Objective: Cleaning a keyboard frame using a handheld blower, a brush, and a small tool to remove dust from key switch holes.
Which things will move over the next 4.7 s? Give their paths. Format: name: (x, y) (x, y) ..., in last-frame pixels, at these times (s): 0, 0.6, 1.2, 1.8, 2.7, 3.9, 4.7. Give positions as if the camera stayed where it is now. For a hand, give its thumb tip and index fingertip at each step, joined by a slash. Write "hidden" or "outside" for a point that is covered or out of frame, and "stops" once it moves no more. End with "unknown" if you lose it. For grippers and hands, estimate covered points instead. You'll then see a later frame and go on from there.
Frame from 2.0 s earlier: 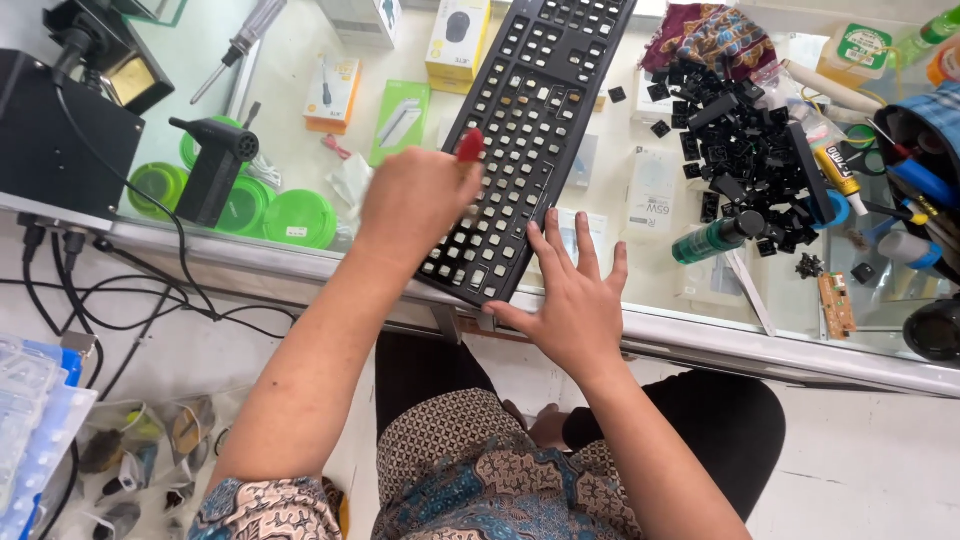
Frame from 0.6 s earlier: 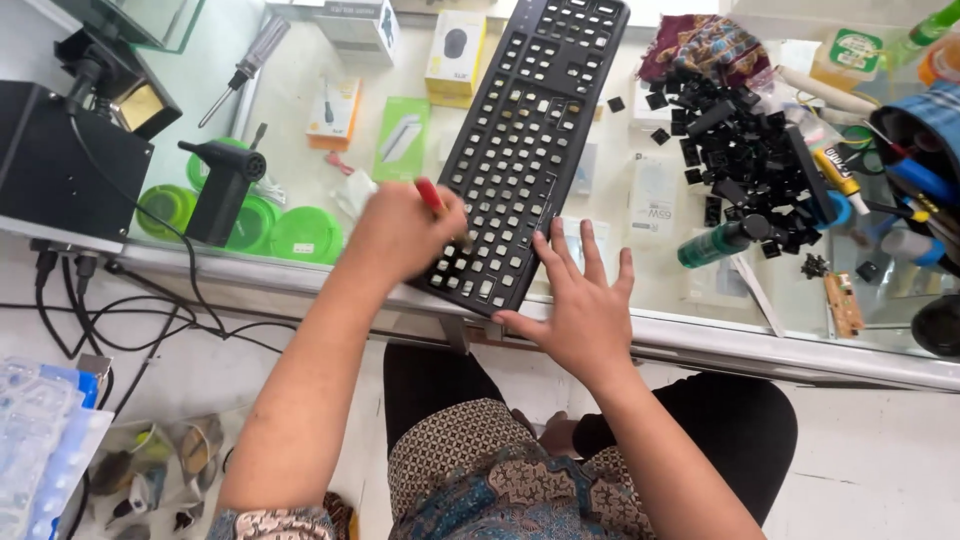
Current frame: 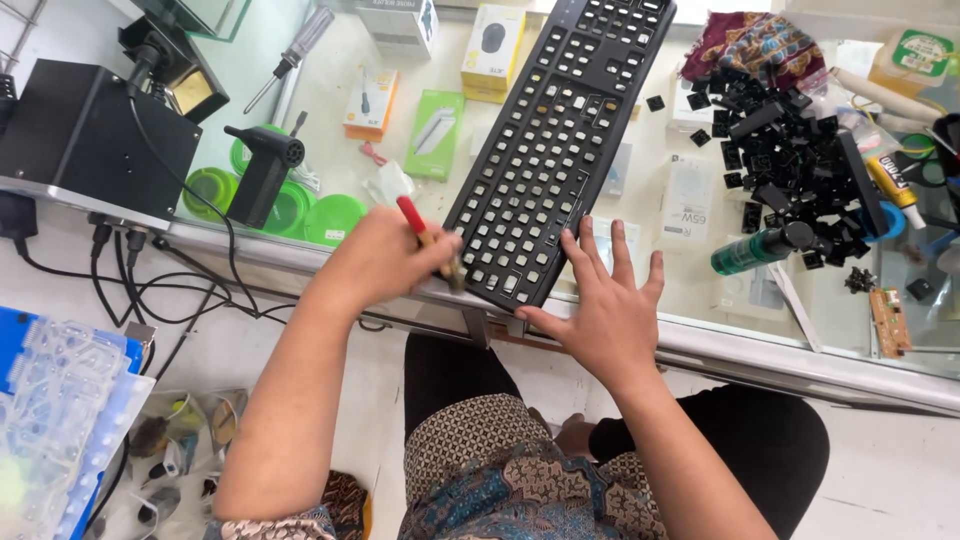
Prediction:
red-tipped wooden paintbrush: (430, 241) (419, 266) (378, 269) (426, 236) (526, 267) (522, 201) (539, 161)
left hand: (452, 239)/(435, 265) (446, 258)/(445, 275) (404, 255)/(419, 260) (447, 223)/(423, 248) (551, 251)/(520, 275) (544, 210)/(519, 234) (543, 174)/(531, 201)

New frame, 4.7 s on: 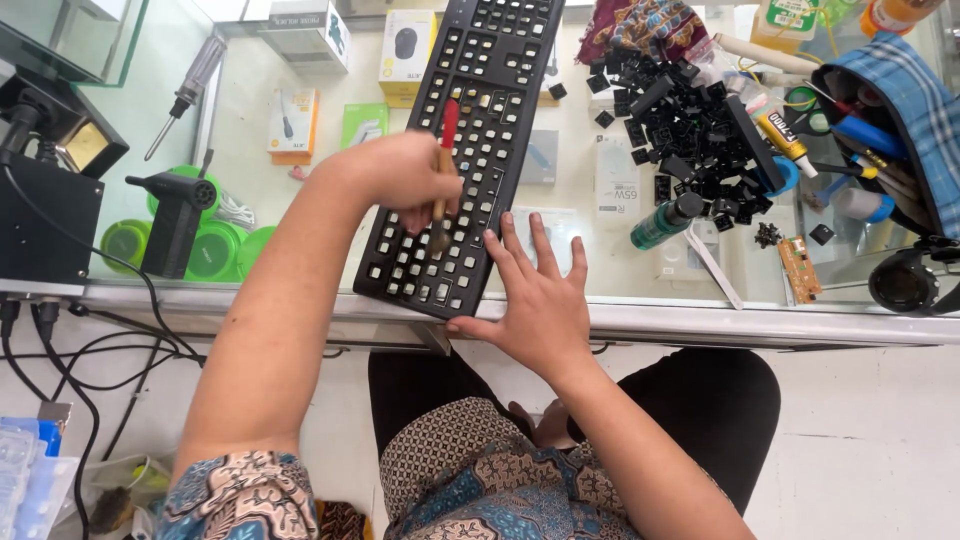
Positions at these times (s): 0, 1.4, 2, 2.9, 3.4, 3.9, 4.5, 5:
black keyboard frame: (466, 132) (466, 132) (466, 132) (452, 159) (448, 154) (469, 155) (462, 145) (462, 155)
red-tipped wooden paintbrush: (444, 171) (442, 239) (446, 197) (430, 336) (441, 338) (450, 342) (477, 313) (448, 249)
left hand: (451, 183)/(444, 212) (457, 246)/(441, 270) (466, 211)/(450, 238) (443, 324)/(438, 296) (461, 323)/(452, 300) (469, 351)/(478, 303) (499, 294)/(502, 293) (481, 264)/(479, 270)
right hand: (448, 327)/(487, 233) (449, 326)/(488, 231) (448, 326)/(488, 234) (512, 262)/(552, 203) (557, 243)/(550, 205) (610, 240)/(573, 212) (591, 235)/(568, 219) (591, 235)/(566, 227)

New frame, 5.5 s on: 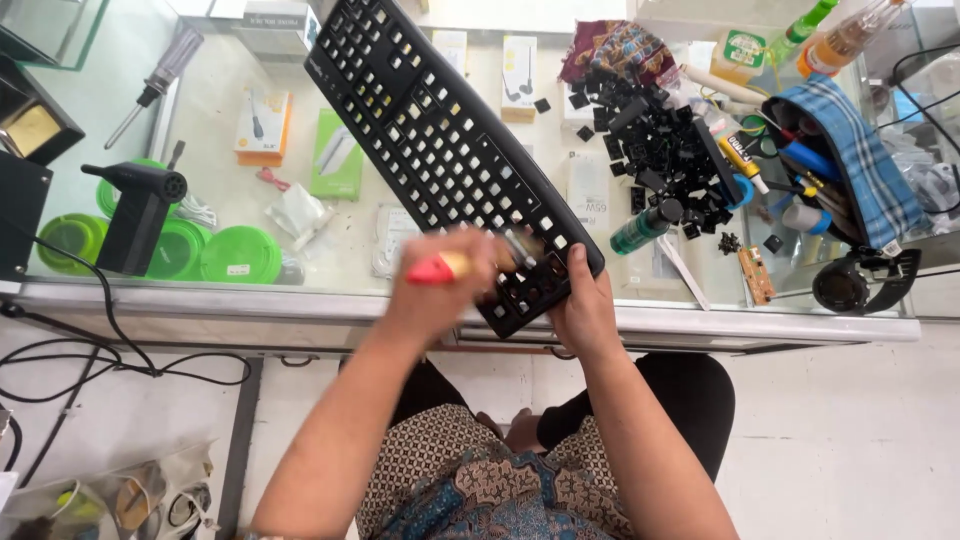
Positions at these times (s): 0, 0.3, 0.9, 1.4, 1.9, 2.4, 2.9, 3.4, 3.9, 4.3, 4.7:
black keyboard frame: (449, 159) (439, 155) (437, 151) (442, 163) (439, 163) (441, 173) (426, 178) (426, 180) (415, 176) (428, 156) (432, 151)
red-tipped wooden paintbrush: (468, 260) (461, 225) (454, 213) (407, 74) (428, 60) (466, 106) (317, 12) (363, 129) (403, 242) (471, 327) (396, 250)
left hand: (504, 250)/(504, 254) (490, 221)/(502, 221) (477, 218)/(480, 188) (426, 78)/(438, 72) (461, 76)/(454, 88) (491, 128)/(482, 130) (338, 5)/(339, 22) (387, 138)/(386, 139) (422, 238)/(428, 244) (479, 335)/(493, 316) (419, 267)/(427, 264)
right hand: (585, 239)/(556, 225) (593, 244)/(551, 230) (539, 265)/(530, 239) (530, 263)/(527, 233) (525, 264)/(520, 236) (525, 269)/(521, 244) (522, 272)/(519, 240) (518, 269)/(513, 260) (520, 269)/(514, 271) (576, 254)/(558, 185) (553, 278)/(542, 219)

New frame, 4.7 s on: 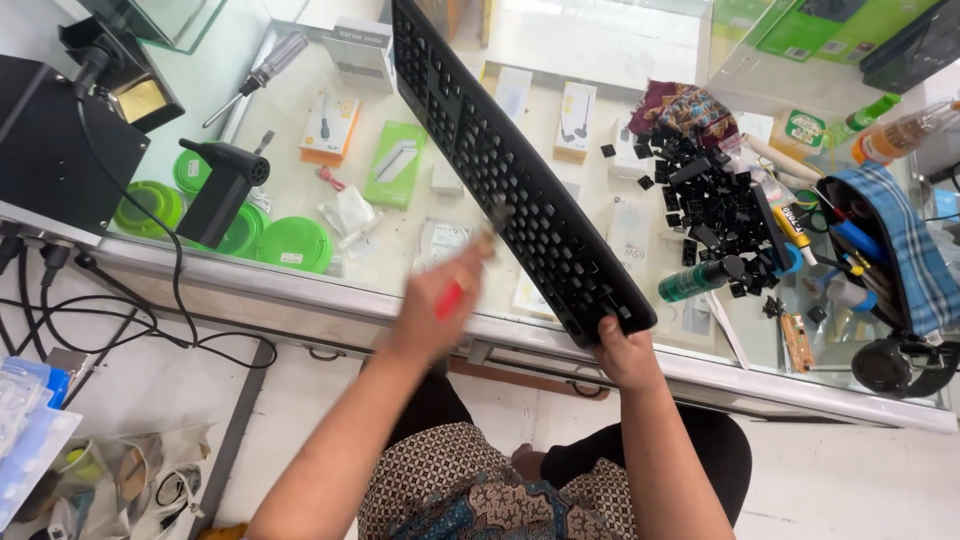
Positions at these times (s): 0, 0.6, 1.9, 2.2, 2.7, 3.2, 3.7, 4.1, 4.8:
red-tipped wooden paintbrush: (471, 262) (542, 370) (564, 318) (563, 346) (538, 339) (494, 308) (500, 308) (511, 314) (521, 318)
left hand: (491, 282)/(497, 280) (541, 370)/(550, 365) (568, 328)/(591, 334) (564, 351)/(583, 353) (541, 346)/(556, 344) (518, 323)/(532, 317) (521, 326)/(524, 309) (533, 313)/(523, 302) (544, 311)/(533, 306)
right hand: (611, 312)/(604, 255) (647, 288)/(596, 259) (682, 300)/(577, 272) (694, 294)/(580, 259) (667, 297)/(603, 254) (667, 283)/(610, 232) (646, 285)/(623, 250) stops

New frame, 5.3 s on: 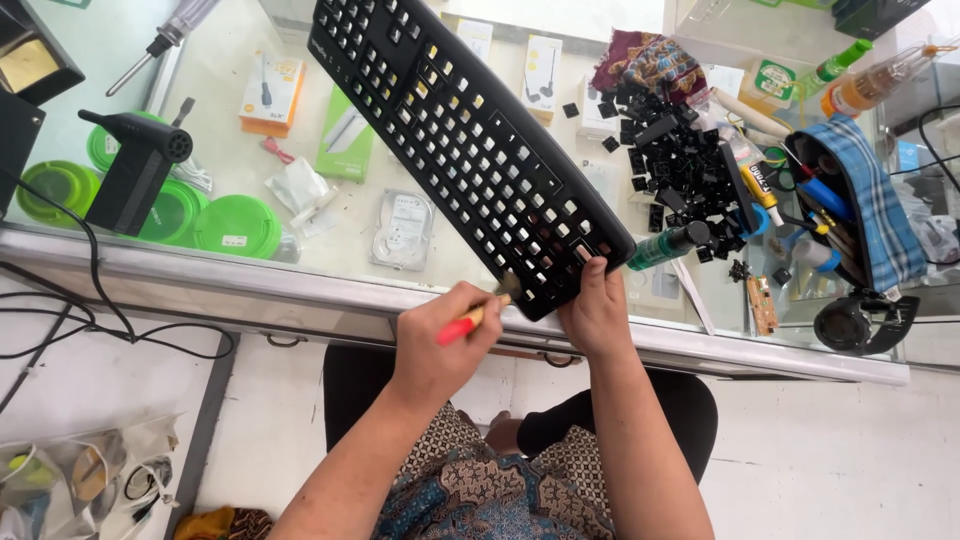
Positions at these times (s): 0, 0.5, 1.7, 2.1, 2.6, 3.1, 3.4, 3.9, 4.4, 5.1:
black keyboard frame: (465, 144) (465, 144) (468, 142) (469, 141) (472, 139) (471, 137) (479, 137) (479, 139) (459, 149) (450, 158)
red-tipped wooden paintbrush: (482, 312) (479, 306) (472, 310) (404, 222) (420, 229) (407, 196) (491, 275) (493, 256) (523, 272) (362, 107)
left hand: (498, 295)/(492, 300) (490, 295)/(488, 303) (492, 314)/(496, 299) (425, 212)/(434, 233) (428, 224)/(442, 250) (427, 190)/(435, 217) (506, 258)/(507, 248) (501, 232)/(508, 236) (540, 251)/(540, 242) (391, 113)/(403, 96)
right hand: (603, 258)/(586, 221) (605, 256)/(584, 217) (607, 250)/(591, 215) (609, 241)/(592, 209) (614, 232)/(593, 204) (610, 227)/(587, 203) (609, 232)/(581, 206) (606, 234)/(577, 210) (594, 246)/(565, 225) (590, 250)/(557, 227)

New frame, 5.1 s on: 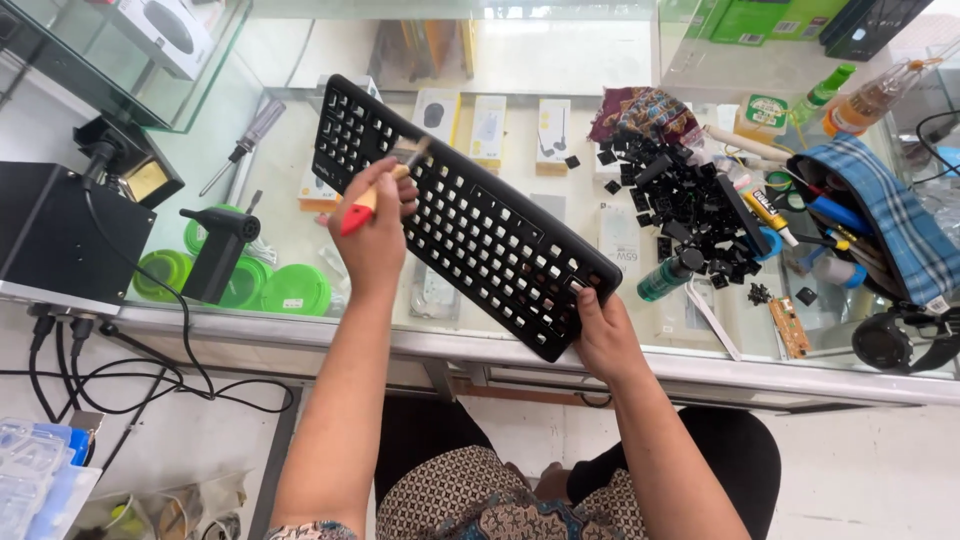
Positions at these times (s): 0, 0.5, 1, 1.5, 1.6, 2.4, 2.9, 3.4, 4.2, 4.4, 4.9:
black keyboard frame: (461, 218) (459, 220) (460, 225) (456, 232) (456, 234) (457, 227) (446, 239) (446, 241) (439, 241) (440, 243) (440, 250)
red-tipped wooden paintbrush: (382, 186) (377, 166) (345, 204) (352, 248) (396, 269) (467, 266) (524, 321) (538, 276) (505, 279) (496, 302) (486, 302)
left hand: (405, 188)/(415, 173) (416, 166)/(426, 170) (366, 199)/(382, 200) (373, 247)/(387, 252) (423, 266)/(432, 275) (486, 269)/(488, 273) (539, 327)/(547, 336) (557, 284)/(563, 289) (522, 280)/(534, 283) (517, 291)/(526, 300) (497, 297)/(517, 298)
right hand: (593, 285)/(562, 268) (587, 284)/(556, 276) (597, 275)/(565, 263) (612, 259)/(574, 249) (611, 258)/(573, 247) (610, 260)/(573, 252) (622, 258)/(561, 256) (616, 260)/(555, 260) (611, 260)/(554, 262) (609, 259)/(553, 264) (611, 264)/(560, 269)

